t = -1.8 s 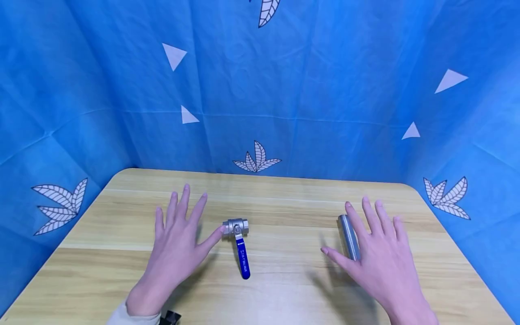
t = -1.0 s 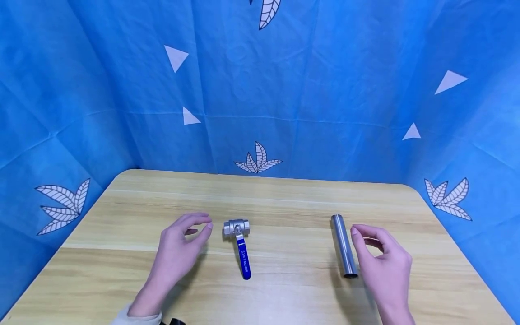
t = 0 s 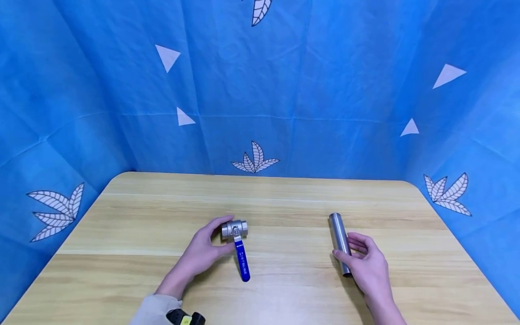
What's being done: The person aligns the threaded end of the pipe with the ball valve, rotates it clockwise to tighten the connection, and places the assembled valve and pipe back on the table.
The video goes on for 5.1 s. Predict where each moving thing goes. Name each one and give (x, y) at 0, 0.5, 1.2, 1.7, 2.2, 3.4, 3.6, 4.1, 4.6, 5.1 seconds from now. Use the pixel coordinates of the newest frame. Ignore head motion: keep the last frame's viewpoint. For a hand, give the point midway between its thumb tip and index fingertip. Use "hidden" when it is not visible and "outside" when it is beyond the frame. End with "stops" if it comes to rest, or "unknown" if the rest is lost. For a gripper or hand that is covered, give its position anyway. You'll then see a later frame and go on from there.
metal ball valve with blue handle: (236, 233) (236, 234) (236, 232) (228, 226) (227, 226) (240, 234) (246, 238) stops
threaded steel pipe: (341, 244) (342, 244) (326, 233) (325, 234) (329, 230) (304, 235) (300, 238) (298, 242) stops
left hand: (231, 231) (229, 232) (229, 230) (220, 226) (220, 223) (237, 227) (244, 230) (245, 232) (247, 232) (248, 238)
right hand: (338, 243) (336, 247) (336, 241) (339, 238) (345, 234) (322, 231) (318, 232) (315, 235) (314, 235) (310, 238)

